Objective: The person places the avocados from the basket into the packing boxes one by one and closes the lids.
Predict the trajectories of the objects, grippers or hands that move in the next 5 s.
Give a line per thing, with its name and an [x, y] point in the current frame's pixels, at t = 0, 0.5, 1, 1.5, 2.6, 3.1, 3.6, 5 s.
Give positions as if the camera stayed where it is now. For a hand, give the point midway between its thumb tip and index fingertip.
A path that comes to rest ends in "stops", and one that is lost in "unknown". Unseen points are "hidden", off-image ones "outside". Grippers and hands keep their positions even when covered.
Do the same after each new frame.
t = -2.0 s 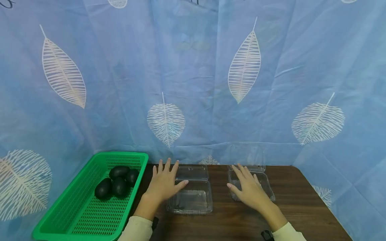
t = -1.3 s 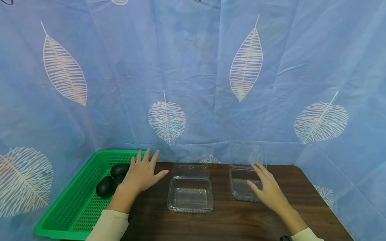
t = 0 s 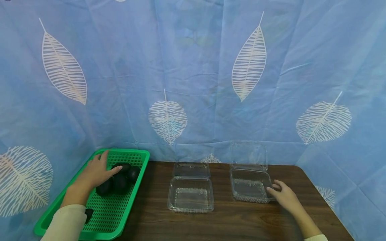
clear plastic clamshell box: [250, 175] [250, 175] [248, 176] [243, 178] [234, 180] stops
dark avocado: [104, 187] [104, 187] [104, 187] [104, 187] [104, 187] [104, 187] [105, 185] [102, 177]
left hand: [119, 160] [113, 163] [111, 166] [109, 171] [109, 176] [110, 179] [110, 179] [106, 172]
right hand: [275, 182] [276, 187] [274, 189] [268, 193] [259, 195] stops

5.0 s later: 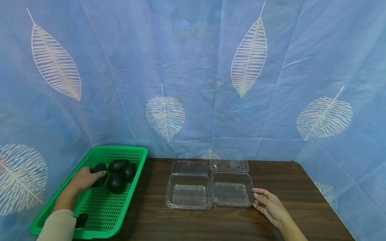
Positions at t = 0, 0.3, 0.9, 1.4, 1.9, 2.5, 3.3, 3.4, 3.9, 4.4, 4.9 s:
dark avocado: [98, 175] [104, 166] [116, 160] [130, 157] [146, 155] [163, 155] [191, 158] [194, 159] [209, 165] [221, 172] [229, 177]
left hand: [103, 170] [108, 162] [121, 157] [135, 154] [151, 153] [169, 151] [196, 154] [199, 155] [216, 161] [226, 167] [237, 177]

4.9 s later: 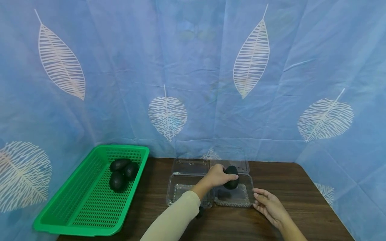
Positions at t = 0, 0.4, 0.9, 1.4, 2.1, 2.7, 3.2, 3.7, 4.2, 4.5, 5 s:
dark avocado: [230, 177] [235, 182] [239, 186] [242, 187] stops
left hand: [238, 178] [241, 181] [245, 184] [248, 186] [247, 186] [237, 179] [218, 163] [175, 147] [143, 146] [130, 149] [120, 156]

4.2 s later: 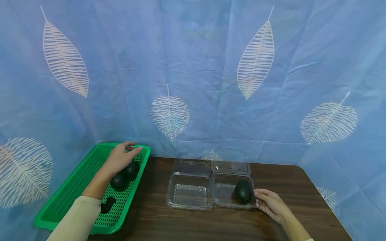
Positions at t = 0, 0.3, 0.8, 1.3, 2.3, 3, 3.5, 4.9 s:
dark avocado: [119, 181] [119, 181] [119, 181] [119, 181] [119, 181] [119, 182] [115, 181] [126, 168]
left hand: [144, 146] [132, 148] [121, 155] [114, 161] [118, 169] [120, 173] [118, 171] [130, 159]

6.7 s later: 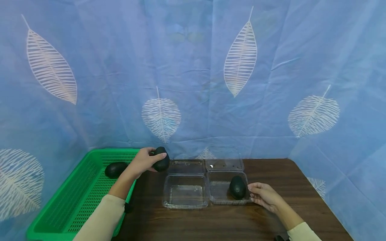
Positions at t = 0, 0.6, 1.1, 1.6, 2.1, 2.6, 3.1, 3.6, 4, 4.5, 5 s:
dark avocado: [160, 159] [183, 163] [198, 166] [208, 170] [215, 175] [220, 180] [221, 187] stops
left hand: [166, 152] [189, 156] [205, 160] [215, 164] [222, 172] [228, 178] [231, 184] [232, 185] [230, 179] [230, 178] [229, 170]

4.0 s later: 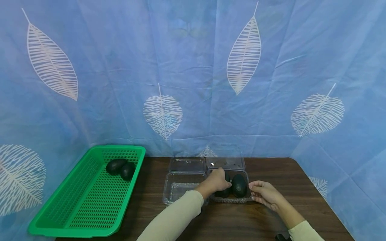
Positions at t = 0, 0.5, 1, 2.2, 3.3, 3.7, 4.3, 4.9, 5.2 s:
left hand: [231, 177] [231, 176] [230, 168] [211, 151] [213, 155] [215, 155] [216, 157] [216, 159] [217, 163]

